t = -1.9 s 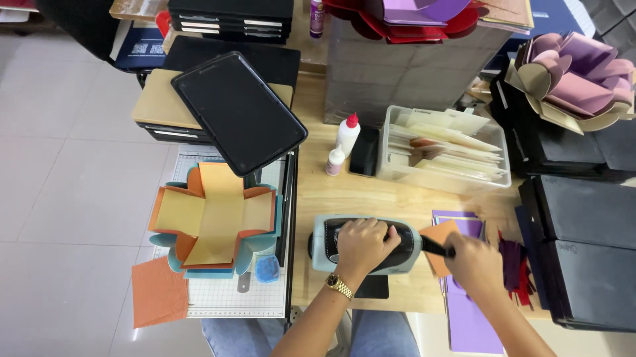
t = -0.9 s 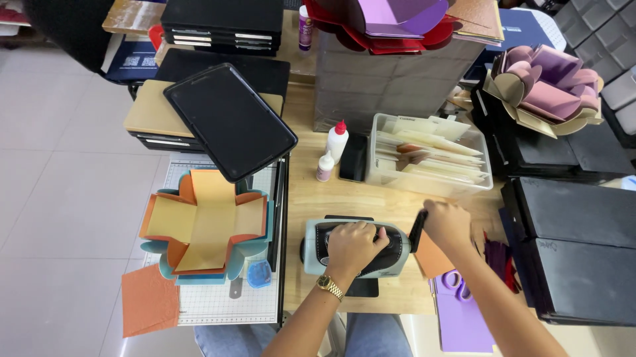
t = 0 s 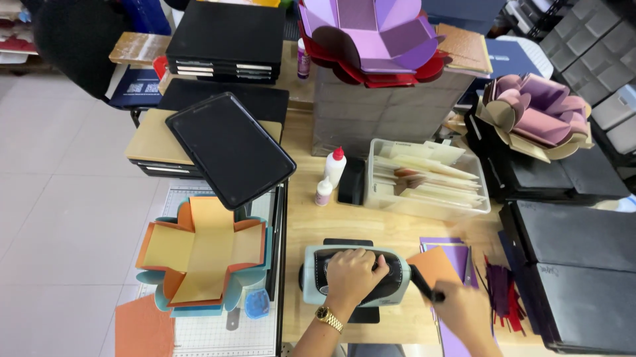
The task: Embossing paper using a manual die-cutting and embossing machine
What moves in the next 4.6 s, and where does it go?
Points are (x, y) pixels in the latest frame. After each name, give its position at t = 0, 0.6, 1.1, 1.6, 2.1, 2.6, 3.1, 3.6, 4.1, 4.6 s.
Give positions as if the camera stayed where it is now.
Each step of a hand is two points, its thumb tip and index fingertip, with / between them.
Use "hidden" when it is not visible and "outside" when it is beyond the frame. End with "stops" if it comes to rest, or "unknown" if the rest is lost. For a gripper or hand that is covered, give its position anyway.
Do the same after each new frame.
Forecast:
right hand: (437, 299)/(440, 303) (402, 264)/(403, 267) (434, 248)/(431, 244) (417, 308)/(423, 311) (417, 235)/(422, 240) (409, 303)/(417, 302) (424, 238)/(419, 238) (404, 271)/(403, 273) (438, 277)/(439, 278) (410, 306)/(414, 307)

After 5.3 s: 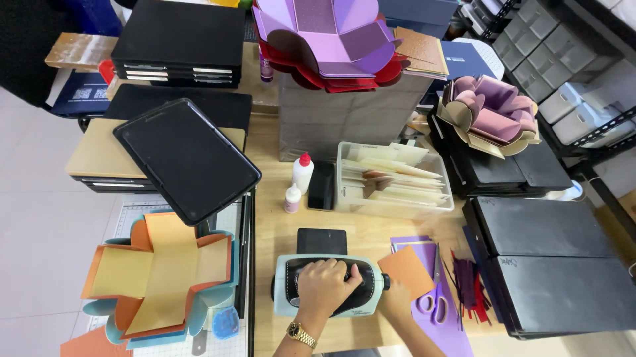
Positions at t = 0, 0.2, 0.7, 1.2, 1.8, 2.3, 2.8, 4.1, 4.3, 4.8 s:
mint and black embossing machine: (328, 286) (329, 287) (331, 280) (333, 267) (331, 273) (327, 278) (323, 277) (333, 281) (336, 281) (344, 287)
left hand: (352, 265)/(338, 281) (353, 266)/(338, 281) (351, 266)/(337, 282) (353, 262)/(341, 280) (354, 262)/(342, 276) (346, 255)/(341, 268) (350, 258)/(343, 269) (352, 267)/(342, 283) (352, 272)/(343, 285) (351, 274)/(339, 293)
right hand: (378, 287)/(381, 290) (396, 323)/(400, 327) (374, 254)/(379, 256) (407, 273)/(409, 279) (405, 317)/(408, 317) (390, 274)/(392, 283) (391, 243)/(387, 243) (395, 315)/(396, 315) (401, 278)/(401, 279) (407, 319)/(404, 316)

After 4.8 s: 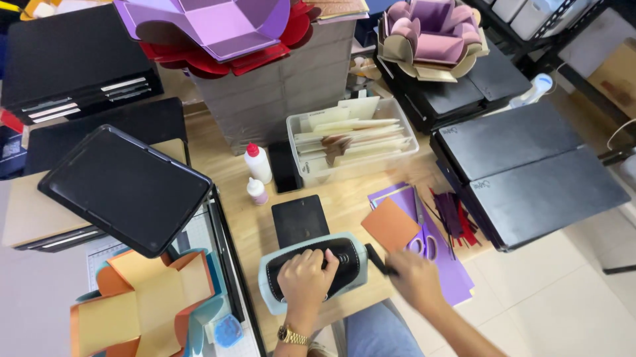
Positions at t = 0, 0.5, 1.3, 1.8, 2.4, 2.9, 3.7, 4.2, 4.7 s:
mint and black embossing machine: (313, 272) (315, 277) (315, 302) (308, 297) (264, 350) stops
black cutting plates: (300, 221) (300, 221) (314, 190) (393, 219) (359, 268) (349, 307) (302, 266) (339, 280) (339, 278)
translucent embossing folder: hidden hidden hidden hidden (327, 263) (301, 313) outside (263, 353) (307, 339)
embossed orange paper square: hidden hidden hidden hidden hidden (298, 335) outside outside outside
left hand: (324, 252)/(318, 274) (326, 252)/(319, 272) (343, 315)/(331, 333) (330, 253)/(317, 268) (320, 294)/(317, 273) (273, 353)/(272, 339) outside outside/(248, 354) outside/(266, 341)
right hand: (396, 271)/(391, 270) (379, 285)/(380, 276) (330, 201)/(325, 188) (416, 221)/(413, 199) (389, 261)/(376, 249) (369, 304)/(360, 286) (317, 259)/(311, 250) (333, 274)/(318, 258) outside

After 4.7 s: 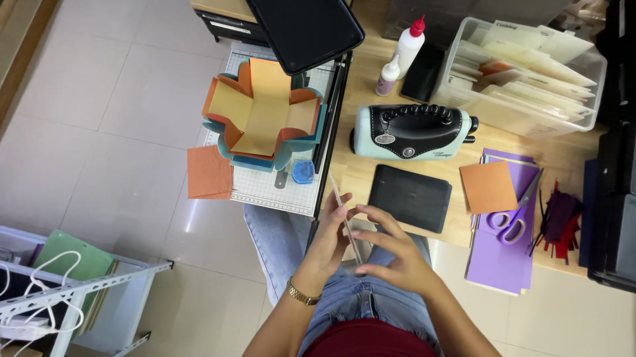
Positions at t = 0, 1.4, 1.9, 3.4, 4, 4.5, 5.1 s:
translucent embossing folder: (347, 226) (408, 207) (383, 203) stops
embossed orange paper square: (347, 226) (496, 213) (413, 205) (208, 174) stops
plain orange paper square: (488, 187) (488, 187) (488, 187) (488, 187) (511, 184) (505, 193) (498, 192)
left hand: (345, 207)/(343, 188) (415, 235)/(398, 177) (389, 213)/(395, 200) (352, 222)/(347, 198) (415, 230)/(427, 197) (427, 224)/(444, 186) (425, 222)/(416, 181)
right hand: (355, 272)/(352, 234) (496, 244)/(517, 247) (430, 230)/(442, 231) (509, 225)/(538, 226) (514, 189)/(525, 180) (521, 204)/(534, 193) (520, 207)/(532, 193)

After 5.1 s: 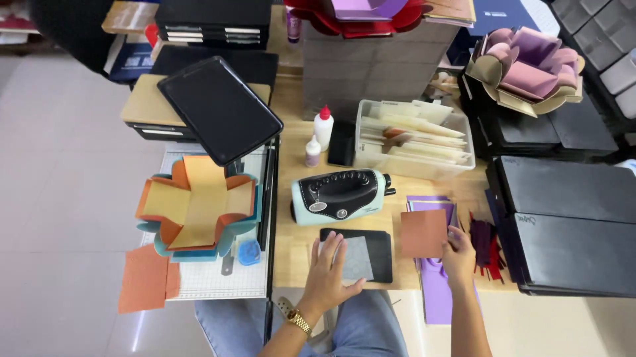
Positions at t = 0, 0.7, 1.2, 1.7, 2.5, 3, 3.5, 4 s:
translucent embossing folder: (344, 261) (344, 263) (379, 267) (405, 112) stops
plain orange paper square: (424, 234) (421, 236) (418, 232) (418, 232) (420, 239) (434, 237) (438, 235) (360, 292)
purple-handled scissors: (444, 256) (444, 256) (444, 256) (444, 256) (444, 256) (464, 255) (478, 242) (571, 240)
left hand: (366, 278)/(347, 241) (341, 291)/(330, 242) (368, 290)/(354, 242) (321, 316)/(312, 284) (390, 262)/(397, 237) (417, 255)/(415, 215) (432, 238)/(424, 214) (354, 288)/(348, 271)
right hand: (446, 243)/(451, 228) (440, 242)/(444, 230) (394, 255)/(388, 253) (432, 114)/(421, 104) (435, 256)/(457, 249) (455, 251)/(464, 245) (481, 248)/(488, 243) (573, 244)/(589, 249)

